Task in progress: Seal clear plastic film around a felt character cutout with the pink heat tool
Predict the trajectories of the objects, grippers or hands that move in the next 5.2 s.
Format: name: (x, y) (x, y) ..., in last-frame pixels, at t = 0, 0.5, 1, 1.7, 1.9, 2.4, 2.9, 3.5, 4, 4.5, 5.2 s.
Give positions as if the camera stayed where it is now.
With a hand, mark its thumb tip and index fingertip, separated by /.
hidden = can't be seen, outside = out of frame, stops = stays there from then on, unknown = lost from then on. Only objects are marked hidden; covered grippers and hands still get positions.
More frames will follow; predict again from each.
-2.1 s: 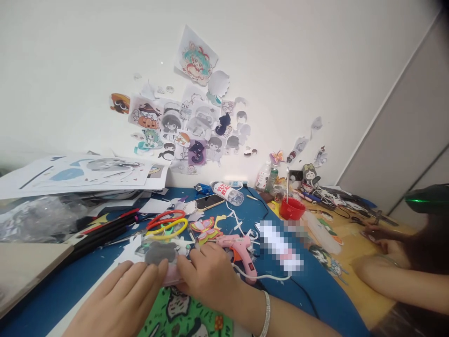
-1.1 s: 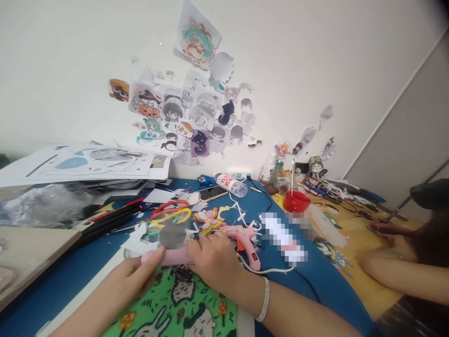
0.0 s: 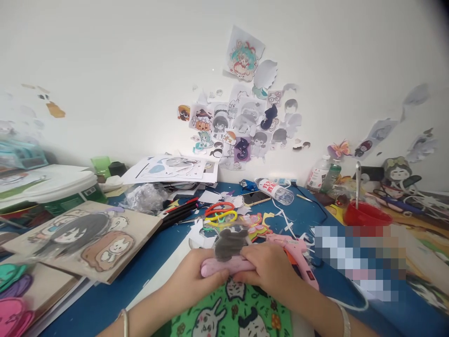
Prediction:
gray character cutout in clear film: (230, 245) (231, 248) (228, 241) (225, 248) (220, 259) (224, 247) (223, 248) (228, 239) (227, 249) (224, 240) (225, 250)
left hand: (230, 273)/(231, 274) (231, 268)/(234, 268) (230, 262)/(230, 269) (230, 268)/(234, 258) (230, 279)/(232, 278) (230, 273)/(226, 281) (226, 273)/(224, 276) (231, 266)/(230, 272) (233, 268)/(236, 261) (226, 270)/(226, 264) (226, 274)/(222, 280)

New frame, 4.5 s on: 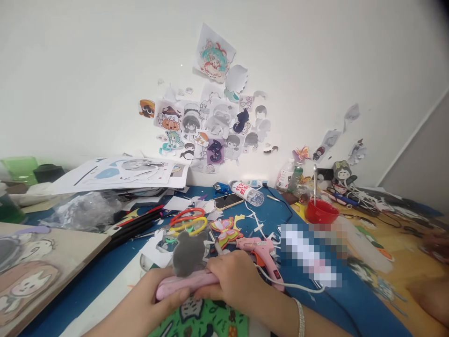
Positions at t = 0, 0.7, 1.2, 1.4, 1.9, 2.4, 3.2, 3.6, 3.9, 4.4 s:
pink heat sealing iron: (199, 281) (197, 285) (197, 286) (198, 290) (199, 288) (197, 285) (196, 280) (195, 288) (195, 297) (200, 286)
gray character cutout in clear film: (189, 255) (189, 266) (193, 265) (195, 282) (194, 271) (193, 263) (189, 255) (189, 266) (193, 278) (198, 263)
left hand: (188, 291)/(191, 282) (188, 297)/(183, 303) (192, 289)/(186, 306) (194, 289)/(195, 297) (190, 289)/(191, 292) (192, 285)/(188, 301) (188, 285)/(188, 290) (190, 284)/(191, 284) (190, 294)/(195, 296) (193, 284)/(195, 295)
right hand: (186, 304)/(213, 280) (184, 314)/(212, 282) (186, 309)/(212, 281) (185, 311)/(213, 281) (185, 312)/(211, 281) (186, 307)/(210, 279) (182, 310)/(208, 280) (185, 302)/(210, 278) (184, 322)/(212, 288) (189, 303)/(211, 280)

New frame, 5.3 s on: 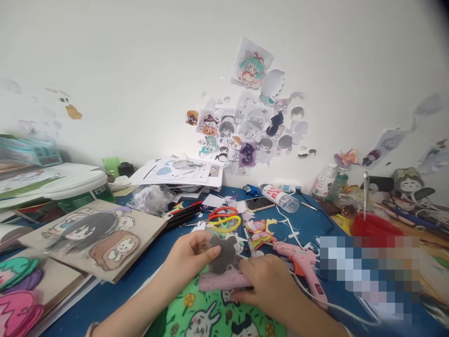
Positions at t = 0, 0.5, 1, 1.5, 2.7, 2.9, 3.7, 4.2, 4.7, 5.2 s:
pink heat sealing iron: (237, 280) (237, 282) (241, 288) (246, 277) (254, 256) (255, 252) (261, 243) (259, 240) (254, 248) (251, 249)
gray character cutout in clear film: (222, 255) (220, 255) (220, 259) (217, 267) (227, 266) (231, 264) (228, 242) (223, 243) (223, 258) (226, 257)
left hand: (223, 245)/(218, 248) (222, 244)/(217, 247) (215, 232)/(217, 219) (201, 252)/(224, 258) (227, 253)/(222, 265) (227, 258)/(228, 256) (224, 246)/(231, 243) (220, 242)/(227, 240) (220, 248)/(205, 249) (223, 243)/(216, 245)
right hand: (231, 299)/(245, 279) (227, 289)/(243, 273) (244, 301)/(254, 302) (247, 264)/(248, 286) (247, 253)/(247, 256) (248, 253)/(254, 254) (256, 235)/(254, 243) (261, 236)/(257, 248) (251, 247)/(253, 260) (248, 249)/(248, 257)

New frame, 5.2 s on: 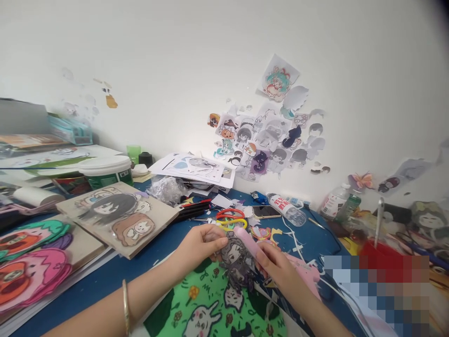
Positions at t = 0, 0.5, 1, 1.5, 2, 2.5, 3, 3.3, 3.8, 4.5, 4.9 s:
gray character cutout in clear film: (234, 255) (238, 257) (240, 253) (231, 241) (230, 242) (236, 239) (234, 238) (233, 241) (229, 235) (228, 234) (230, 237)
left hand: (234, 240)/(224, 242) (235, 244)/(232, 244) (237, 244)/(240, 242) (228, 232)/(225, 228) (228, 232)/(225, 229) (233, 238)/(238, 234) (234, 243)/(226, 254) (242, 250)/(242, 243) (239, 241)/(239, 244) (238, 239)/(241, 239) (241, 241)/(243, 246)
right hand: (255, 251)/(253, 260) (254, 249)/(252, 260) (259, 245)/(257, 257) (258, 246)/(254, 253) (257, 247)/(259, 262) (261, 244)/(262, 257) (261, 244)/(261, 259) (259, 245)/(261, 262) (258, 244)/(260, 263) (260, 243)/(262, 262) (259, 243)/(258, 255)

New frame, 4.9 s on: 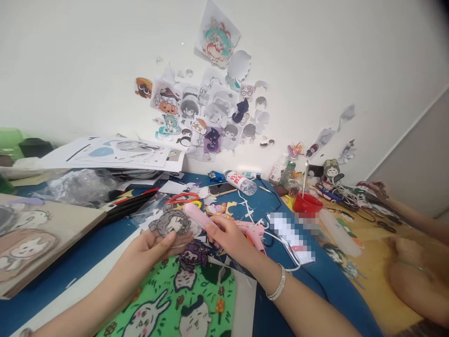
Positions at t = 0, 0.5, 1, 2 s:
pink heat sealing iron: (209, 225) (210, 225) (207, 229) (206, 235)
gray character cutout in clear film: (173, 227) (172, 227) (171, 231) (168, 236)
left hand: (184, 228)/(191, 230) (184, 228)/(191, 231) (179, 235)/(185, 231) (178, 236)/(181, 229)
right hand: (204, 223)/(207, 234) (204, 223)/(211, 235) (203, 225)/(210, 240) (198, 235)/(198, 243)

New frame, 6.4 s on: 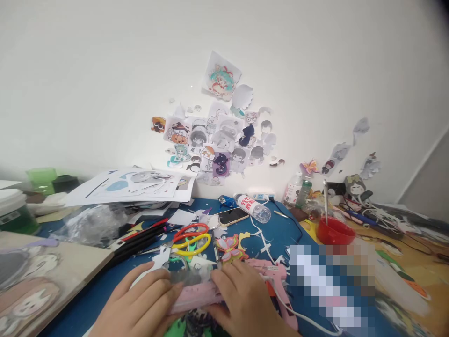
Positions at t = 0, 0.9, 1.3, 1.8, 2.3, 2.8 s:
pink heat sealing iron: (209, 294) (209, 300) (208, 308) (207, 312) (224, 288) (220, 291)
gray character cutout in clear film: (189, 277) (190, 279) (188, 284) (188, 286) (173, 277) (182, 284)
left hand: (175, 302)/(185, 297) (180, 301)/(184, 304) (175, 314)/(183, 325) (175, 315)/(184, 320) (168, 276)/(153, 241) (183, 288)/(198, 279)
right hand: (206, 298)/(210, 280) (215, 296)/(211, 283) (224, 294)/(214, 297) (218, 301)/(213, 296) (215, 301)/(219, 296) (214, 291)/(214, 311)

